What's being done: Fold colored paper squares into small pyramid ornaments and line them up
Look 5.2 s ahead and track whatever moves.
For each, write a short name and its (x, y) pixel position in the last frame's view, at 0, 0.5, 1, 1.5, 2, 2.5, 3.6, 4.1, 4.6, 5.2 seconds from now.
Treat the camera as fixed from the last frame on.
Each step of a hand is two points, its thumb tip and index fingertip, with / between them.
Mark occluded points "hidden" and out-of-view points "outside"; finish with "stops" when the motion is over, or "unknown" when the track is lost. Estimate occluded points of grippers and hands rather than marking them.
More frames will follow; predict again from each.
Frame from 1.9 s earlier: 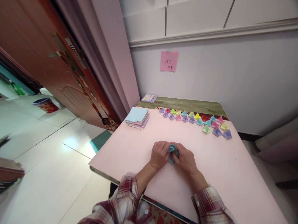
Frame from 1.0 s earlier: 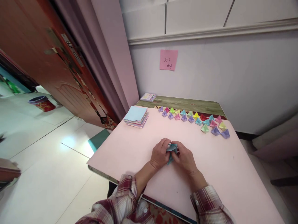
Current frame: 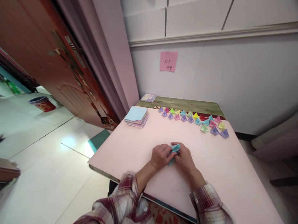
light blue folded origami paper: (174, 152) (173, 152) (173, 153) (173, 150) (172, 150) (173, 150) (170, 159) (171, 155) (171, 155) (168, 160)
left hand: (175, 153)/(171, 152) (172, 151)/(174, 146) (172, 146)/(173, 146) (170, 148)/(171, 151) (168, 152)/(171, 149) (171, 151)/(171, 148) (165, 155)/(168, 153) (166, 152)/(169, 150) (165, 153)/(169, 152) (163, 156)/(168, 153)
right hand: (177, 153)/(172, 145) (175, 151)/(171, 144) (175, 152)/(171, 146) (173, 150)/(170, 142) (173, 151)/(169, 144) (174, 150)/(171, 146) (177, 158)/(172, 150) (174, 153)/(172, 150) (177, 156)/(173, 149) (176, 163)/(173, 151)

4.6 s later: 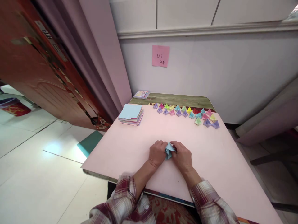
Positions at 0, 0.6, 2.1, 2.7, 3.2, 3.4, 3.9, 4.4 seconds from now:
light blue folded origami paper: (169, 150) (168, 155) (177, 126) (170, 124) (168, 123) (168, 123) stops
left hand: (164, 148)/(167, 147) (162, 151)/(167, 148) (175, 128)/(176, 127) (168, 125)/(168, 126) (167, 123)/(165, 126) (167, 122)/(165, 124) (168, 124)/(168, 124) (167, 126)/(167, 127)
right hand: (175, 150)/(171, 143) (175, 157)/(172, 146) (179, 130)/(178, 132) (172, 124)/(172, 125) (170, 124)/(169, 126) (167, 126)/(168, 130) (165, 128)/(168, 129) (177, 123)/(174, 124)

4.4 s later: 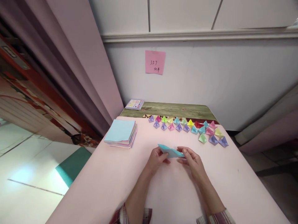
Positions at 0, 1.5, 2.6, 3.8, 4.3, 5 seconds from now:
light blue folded origami paper: (171, 152) (169, 153) (165, 152) (173, 159) stops
left hand: (170, 153)/(170, 153) (169, 159)/(169, 144) (171, 154)/(168, 146) (166, 160)/(172, 149) (162, 159)/(168, 146) (164, 161)/(170, 161)
right hand: (184, 150)/(178, 149) (171, 158)/(171, 155) (173, 160)/(168, 155) (181, 160)/(176, 151) (181, 164)/(171, 160) (176, 165)/(173, 160)

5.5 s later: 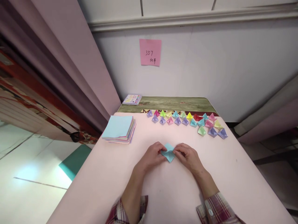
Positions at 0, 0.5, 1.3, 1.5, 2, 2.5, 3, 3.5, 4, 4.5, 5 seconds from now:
light blue folded origami paper: (169, 153) (169, 153) (168, 154) (168, 153) (167, 144) (170, 144) (169, 149) (169, 153) stops
left hand: (166, 158)/(167, 154) (164, 151)/(164, 153) (163, 152)/(163, 149) (165, 151)/(164, 147) (164, 144)/(160, 144) (170, 148)/(168, 148) (161, 151)/(167, 150) (165, 158)/(167, 157) (163, 154)/(161, 157) (162, 155)/(163, 152) (166, 156)/(165, 152)
right hand: (175, 151)/(173, 153) (174, 148)/(176, 151) (172, 151)/(176, 154) (171, 151)/(175, 153) (170, 148)/(170, 144) (172, 147)/(172, 147) (178, 151)/(172, 151) (177, 156)/(174, 156) (173, 151)/(175, 151) (172, 156)/(176, 155) (171, 156)/(172, 151)

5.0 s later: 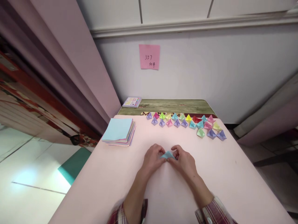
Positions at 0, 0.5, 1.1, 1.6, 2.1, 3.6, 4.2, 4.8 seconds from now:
light blue folded origami paper: (168, 155) (169, 149) (169, 150) (169, 151) (171, 146) (169, 147) (169, 147) (170, 153)
left hand: (165, 158)/(165, 155) (166, 153)/(163, 143) (168, 147)/(165, 152) (172, 151)/(167, 156) (168, 148)/(167, 147) (165, 150)/(163, 149) (168, 148)/(171, 150) (169, 151)/(170, 154)
right hand: (170, 159)/(172, 153) (171, 153)/(175, 154) (172, 148)/(172, 145) (172, 149)/(173, 152) (175, 146)/(174, 146) (175, 146)/(173, 146) (175, 148)/(174, 147) (172, 151)/(169, 149)

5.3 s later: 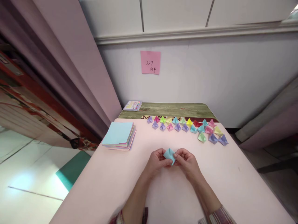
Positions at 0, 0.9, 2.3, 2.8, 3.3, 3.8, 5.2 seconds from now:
left hand: (174, 161)/(169, 158) (169, 155)/(169, 156) (169, 155)/(170, 155) (168, 152)/(167, 154) (172, 154)/(171, 155) (172, 156)/(171, 157) (172, 157)/(173, 154)
right hand: (175, 155)/(176, 157) (172, 157)/(169, 154) (173, 159)/(170, 149) (171, 155)/(172, 160) (171, 154)/(173, 161) (171, 154)/(173, 163) (178, 159)/(170, 153)

